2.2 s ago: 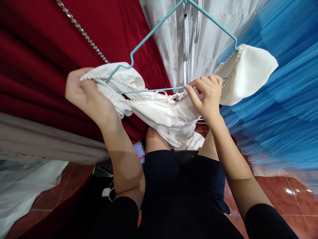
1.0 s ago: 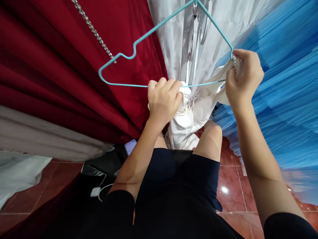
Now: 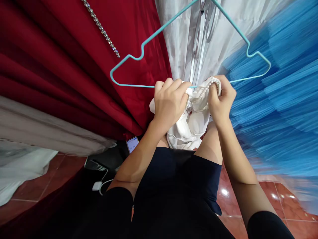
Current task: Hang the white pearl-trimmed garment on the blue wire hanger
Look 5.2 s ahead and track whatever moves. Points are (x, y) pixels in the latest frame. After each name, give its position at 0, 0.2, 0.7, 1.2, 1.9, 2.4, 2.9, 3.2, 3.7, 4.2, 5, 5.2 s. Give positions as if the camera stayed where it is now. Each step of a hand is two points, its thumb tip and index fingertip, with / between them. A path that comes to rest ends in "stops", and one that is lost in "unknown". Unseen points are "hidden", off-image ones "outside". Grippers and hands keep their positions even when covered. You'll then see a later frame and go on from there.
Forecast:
blue wire hanger: (196, 50) (199, 49) (203, 50) (201, 52) (197, 51) (197, 50) (195, 50) (197, 51) (195, 50) (195, 51) (200, 53) (198, 51)
white pearl-trimmed garment: (190, 117) (189, 115) (171, 119) (178, 119) (185, 118) (190, 115) (188, 115) (187, 114) (186, 115) (188, 114) (187, 114) (183, 115)
left hand: (185, 92)/(192, 86) (177, 98)/(186, 88) (96, 71)/(90, 61) (156, 43)/(148, 32) (185, 89)/(197, 91) (186, 91)/(198, 92) (185, 90)/(197, 92) (185, 92)/(196, 93) (184, 89)/(193, 91) (184, 89)/(194, 90) (179, 84)/(182, 76) (154, 69)/(143, 47)
right hand: (214, 83)/(207, 85) (209, 87)/(206, 91) (215, 87)/(213, 91) (214, 88)/(209, 93) (262, 97)/(274, 85) (299, 64)/(303, 59) (272, 70)/(269, 76) (269, 51)/(267, 59) (244, 91)/(252, 92) unknown

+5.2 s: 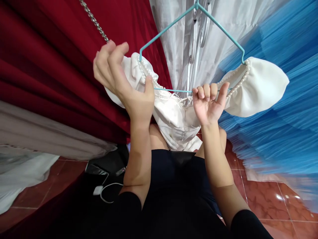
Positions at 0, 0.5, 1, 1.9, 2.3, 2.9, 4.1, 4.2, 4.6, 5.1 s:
blue wire hanger: (193, 56) (194, 56) (193, 56) (184, 54) (180, 55) (183, 60) (195, 56) (197, 56) (196, 56) (195, 59)
white pearl-trimmed garment: (181, 116) (179, 114) (182, 114) (190, 116) (190, 115) (189, 118) (169, 124) (167, 123) (174, 123) (180, 122)
left hand: (153, 73)/(141, 53) (108, 70)/(114, 60) unknown
right hand: (227, 81)/(212, 100) (219, 75)/(203, 90) (209, 77)/(202, 93) (213, 93)/(202, 93) (231, 78)/(242, 63) unknown

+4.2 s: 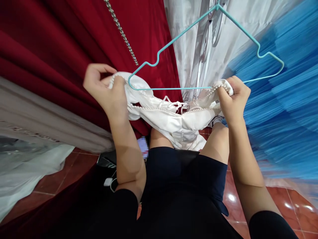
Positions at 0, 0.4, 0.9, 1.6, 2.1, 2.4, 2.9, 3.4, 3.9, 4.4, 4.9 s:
blue wire hanger: (209, 56) (208, 57) (207, 59) (203, 56) (206, 54) (203, 54) (203, 54) (199, 55) (200, 54) (192, 54) (191, 52)
white pearl-trimmed garment: (177, 121) (185, 120) (189, 120) (198, 114) (195, 114) (192, 118) (188, 113) (182, 114) (195, 118) (197, 117) (199, 115)
left hand: (117, 69)/(115, 72) (186, 65)/(182, 52) (205, 89)/(209, 90) (197, 92)/(199, 96) (199, 90)/(202, 94) (196, 89)/(200, 91) (160, 70)/(155, 46) (116, 70)/(119, 72) (184, 95)/(190, 89) (177, 92)/(184, 89) (177, 88)/(184, 89)
right hand: (219, 85)/(222, 95) (218, 90)/(220, 97) (221, 93)/(218, 94) (296, 61)/(304, 43) (268, 57)/(277, 46) (207, 83)/(208, 88) (197, 81)/(207, 96) (194, 83)/(208, 96) (195, 86)/(199, 94) (246, 71)/(246, 66) (263, 64)/(260, 69)

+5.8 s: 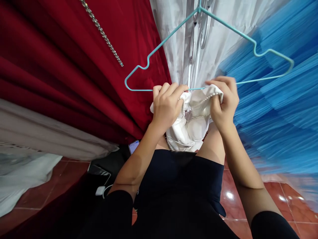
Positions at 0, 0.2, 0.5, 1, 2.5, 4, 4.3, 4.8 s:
blue wire hanger: (202, 56) (200, 55) (199, 56) (199, 56) (193, 58) (189, 55) (193, 54) (186, 55)
white pearl-trimmed garment: (189, 119) (187, 117) (173, 122) (175, 122) (188, 115) (179, 114) (179, 114) (178, 117)
left hand: (178, 97)/(188, 91) (174, 102)/(183, 90) (124, 97)/(123, 96) (142, 48)/(126, 49) (179, 94)/(190, 93) (154, 77)/(142, 48) (120, 69)/(129, 63) (122, 94)/(123, 87)
right hand: (217, 91)/(208, 84) (211, 89)/(203, 88) (211, 88)/(205, 88) (210, 92)/(204, 93) (282, 55)/(305, 40) (189, 82)/(196, 94) (188, 86)/(200, 96) (185, 84)/(194, 95)

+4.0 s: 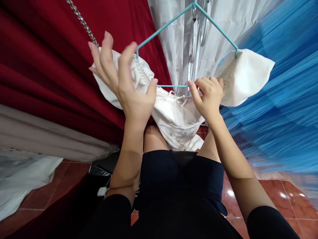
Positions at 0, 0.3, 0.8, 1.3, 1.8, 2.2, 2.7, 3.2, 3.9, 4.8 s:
blue wire hanger: (189, 53) (193, 53) (186, 54) (185, 53) (185, 54) (183, 53) (186, 52) (198, 55) (196, 54) (199, 55)
white pearl-trimmed garment: (179, 114) (179, 114) (178, 117) (187, 118) (192, 115) (194, 114) (198, 114) (187, 119) (169, 122) (181, 120)
left hand: (153, 77)/(139, 47) (118, 69)/(127, 63) (121, 94)/(122, 88) (170, 92)/(178, 88) (170, 95)/(181, 91) (167, 92)/(179, 90) (169, 93)/(179, 91) (169, 108)/(182, 97) (103, 60)/(95, 36) (190, 90)/(191, 96)
right hand: (188, 81)/(196, 93) (188, 85)/(201, 95) (184, 84)/(195, 95) (191, 90)/(189, 85) (256, 60)/(244, 55) (256, 60)/(258, 67) (269, 90)/(266, 79) (213, 94)/(204, 89) (213, 94)/(203, 90) (218, 100)/(213, 85)

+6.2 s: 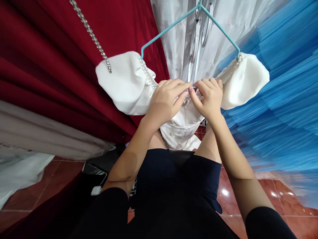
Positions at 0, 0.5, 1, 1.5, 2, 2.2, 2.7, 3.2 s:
blue wire hanger: (193, 53) (194, 54) (194, 55) (186, 53) (189, 56) (183, 51) (188, 54) (198, 55)
white pearl-trimmed garment: (183, 116) (179, 114) (182, 116) (186, 119) (193, 116) (193, 114) (198, 111) (214, 117)
left hand: (185, 91)/(192, 85) (127, 67)/(134, 57) unknown
right hand: (189, 87)/(194, 93) (190, 87)/(195, 93) (192, 88)/(196, 93) (186, 89)/(188, 91) (229, 74)/(248, 52) (253, 66)/(243, 63) (278, 77)/(277, 71) (292, 70)/(271, 59)

